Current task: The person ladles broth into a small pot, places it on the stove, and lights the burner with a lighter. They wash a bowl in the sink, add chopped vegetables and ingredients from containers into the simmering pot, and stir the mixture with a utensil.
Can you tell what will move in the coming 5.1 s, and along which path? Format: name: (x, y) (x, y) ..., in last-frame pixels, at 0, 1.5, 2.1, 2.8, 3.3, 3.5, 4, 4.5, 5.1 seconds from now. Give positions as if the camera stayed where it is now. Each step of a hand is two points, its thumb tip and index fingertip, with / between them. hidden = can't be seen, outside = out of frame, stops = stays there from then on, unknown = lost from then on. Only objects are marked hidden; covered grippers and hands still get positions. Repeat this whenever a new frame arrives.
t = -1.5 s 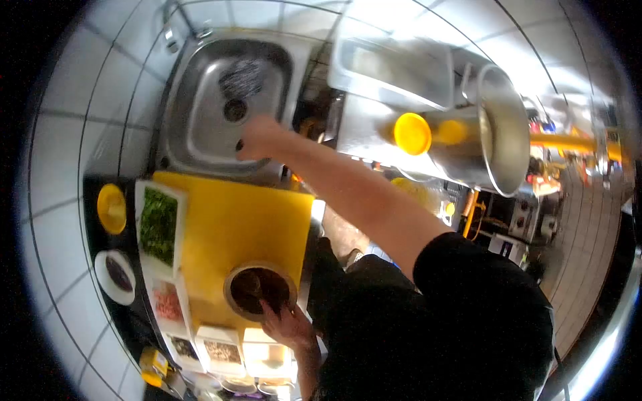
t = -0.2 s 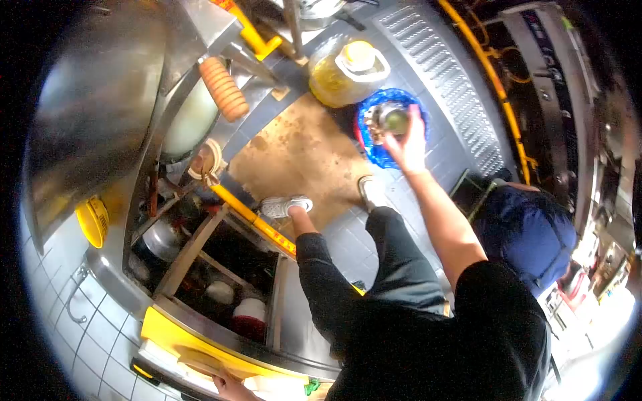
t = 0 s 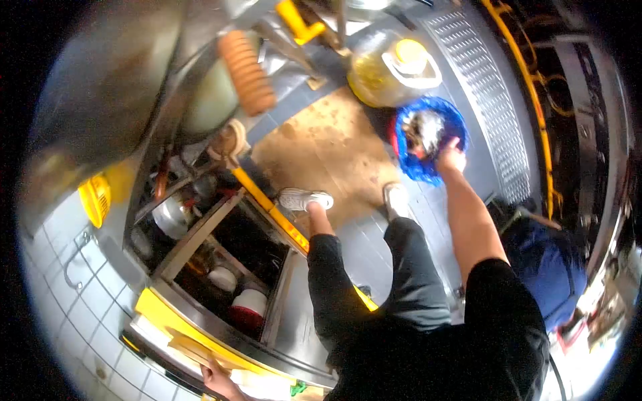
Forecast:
small yellow bowl: (132, 342) (132, 342) (132, 342) (132, 342) (132, 342) (132, 343) (127, 320) (123, 351) outside
left hand: (210, 358)/(214, 360) (200, 378)/(204, 370) outside outside outside outside outside outside outside
right hand: (444, 149)/(458, 132) (168, 347)/(160, 338) (166, 346)/(159, 344) (182, 359)/(176, 347) (137, 371)/(134, 367) (128, 352)/(126, 352) (122, 333)/(124, 332) (122, 366)/(121, 357) outside

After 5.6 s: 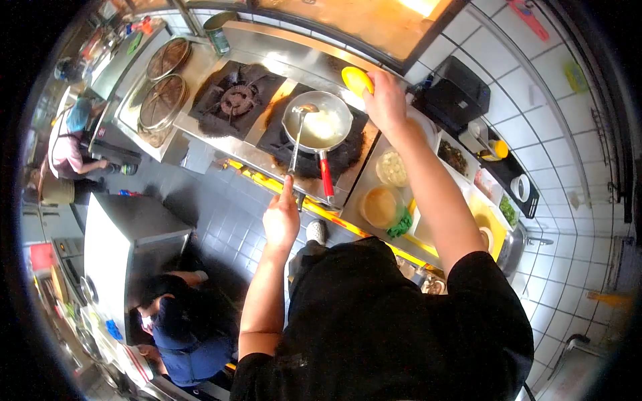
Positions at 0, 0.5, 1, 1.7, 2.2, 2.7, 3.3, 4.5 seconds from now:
small yellow bowl: (357, 82) (334, 99) (421, 133) (514, 280) (531, 245) (529, 244) (499, 240) (495, 247)
metal ladle with yellow handle: (295, 152) (296, 152) (317, 142) (314, 152) stops
left hand: (291, 201)/(289, 178) (290, 200)/(287, 179) (322, 174)/(316, 154) (464, 246)/(475, 233) (473, 274)/(478, 267) (479, 270)/(483, 263) (472, 271)/(475, 265) (475, 270)/(477, 265)
right hand: (364, 89)/(369, 79) (344, 104)/(344, 93) (426, 142)/(427, 136) (520, 284)/(514, 285) (537, 247)/(536, 248) (535, 244)/(532, 245) (505, 242)/(502, 241) (501, 249)/(502, 246)

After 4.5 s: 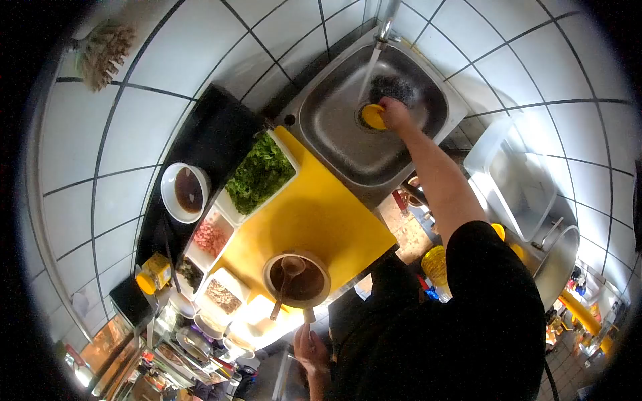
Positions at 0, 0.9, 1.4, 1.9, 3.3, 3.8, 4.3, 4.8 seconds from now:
small yellow bowl: (374, 116) (371, 120) (211, 131) (209, 161) stops
metal ladle with yellow handle: (210, 357) (210, 357) (210, 357) (210, 357) (204, 378) (212, 375) (207, 373) (226, 351)
left hand: (310, 333)/(305, 324) (308, 349)/(303, 342) (307, 374)/(298, 371) (243, 392)/(230, 391) (215, 390)/(207, 389) (218, 391)/(210, 388) (217, 399)/(214, 397) (237, 378)/(229, 376)
right hand: (380, 109)/(379, 101) (373, 106)/(374, 101) (207, 130)/(211, 101) (241, 260)/(223, 235) (229, 309)/(211, 298) (228, 310)/(212, 299) (236, 297)/(229, 287) (223, 304)/(222, 298)

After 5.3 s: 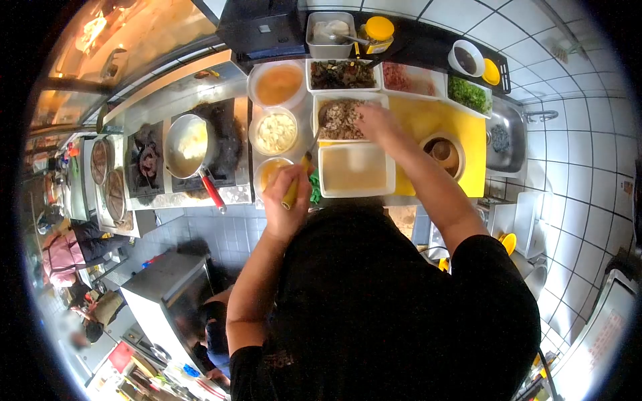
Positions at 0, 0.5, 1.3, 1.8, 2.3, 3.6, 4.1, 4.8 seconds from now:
metal ladle with yellow handle: (311, 150) (305, 150) (311, 153) (225, 168) (187, 190) (368, 97) (331, 82) (270, 118)
left hand: (303, 177)/(302, 168) (293, 178)/(292, 170) (300, 188)/(298, 178) (214, 211)/(217, 204) (215, 229)/(213, 216) (365, 127)/(372, 116) (303, 90)/(308, 87) (236, 149)/(241, 142)
right hand: (354, 120)/(359, 110) (356, 113)/(358, 105) (346, 111)/(353, 106) (367, 116)/(363, 105) (358, 123)/(353, 107) (393, 74)/(395, 65) (397, 79)/(399, 76) (396, 98)/(399, 99)

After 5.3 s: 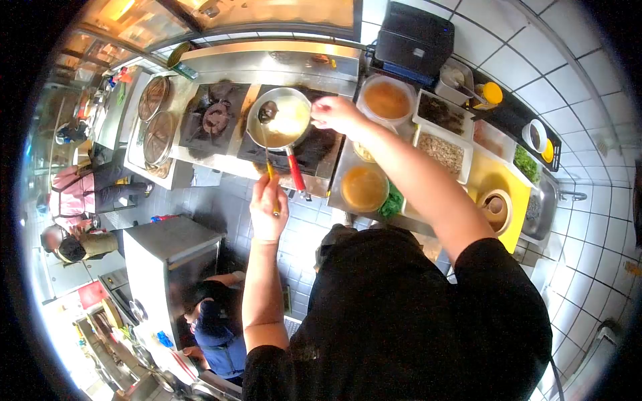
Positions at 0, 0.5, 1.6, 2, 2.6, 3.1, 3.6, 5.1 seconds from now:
metal ladle with yellow handle: (268, 155) (270, 171) (463, 149) (488, 148) (459, 138) (324, 144) (296, 143) (425, 178)
white tray of chopped greens: (526, 164) (526, 164) (526, 164) (526, 164) (523, 166) (531, 199) (501, 185) (433, 147)
left hand: (279, 190)/(278, 176) (280, 206)/(277, 190) (449, 183)/(459, 175) (479, 161)/(480, 157) (437, 147)/(439, 143) (337, 175)/(334, 166) (306, 202)/(302, 182) (393, 198)/(398, 189)
right hand: (316, 113)/(314, 117) (281, 113)/(286, 114) (521, 188)/(526, 182) (535, 177)/(541, 174) (537, 183)/(537, 188) (543, 219)/(540, 220) (523, 214)/(517, 211) (451, 161)/(459, 140)

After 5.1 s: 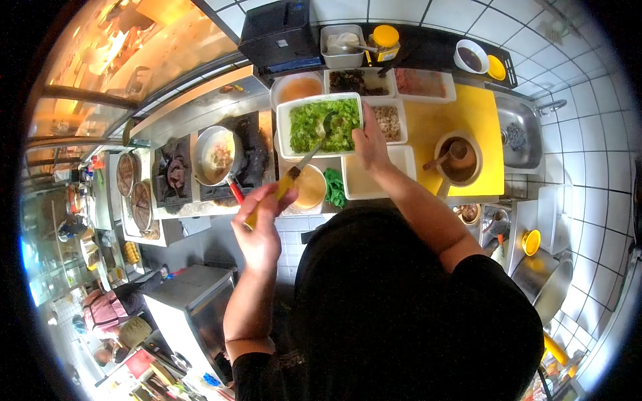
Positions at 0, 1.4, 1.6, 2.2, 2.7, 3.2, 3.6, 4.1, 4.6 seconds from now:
metal ladle with yellow handle: (301, 164) (245, 174) (214, 182) (210, 178) (218, 182) (209, 187) (209, 188) (200, 191) (196, 192)
white tray of chopped greens: (321, 125) (306, 131) (310, 132) (458, 111) (493, 120) (475, 106) stops
left hand: (269, 198)/(276, 188) (209, 212)/(215, 201) (185, 222)/(190, 210) (227, 201)/(224, 190) (227, 210)/(229, 196) (222, 218)/(224, 203) (224, 218)/(223, 203) (218, 219)/(214, 205) (212, 219)/(209, 206)
right hand: (356, 129)/(361, 103) (339, 131)/(342, 112) (344, 130)/(348, 114) (491, 135)/(486, 136) (512, 136)/(506, 133) (487, 119)/(495, 117) (303, 139)/(304, 138) (269, 146)/(268, 144) (254, 145)/(255, 145)

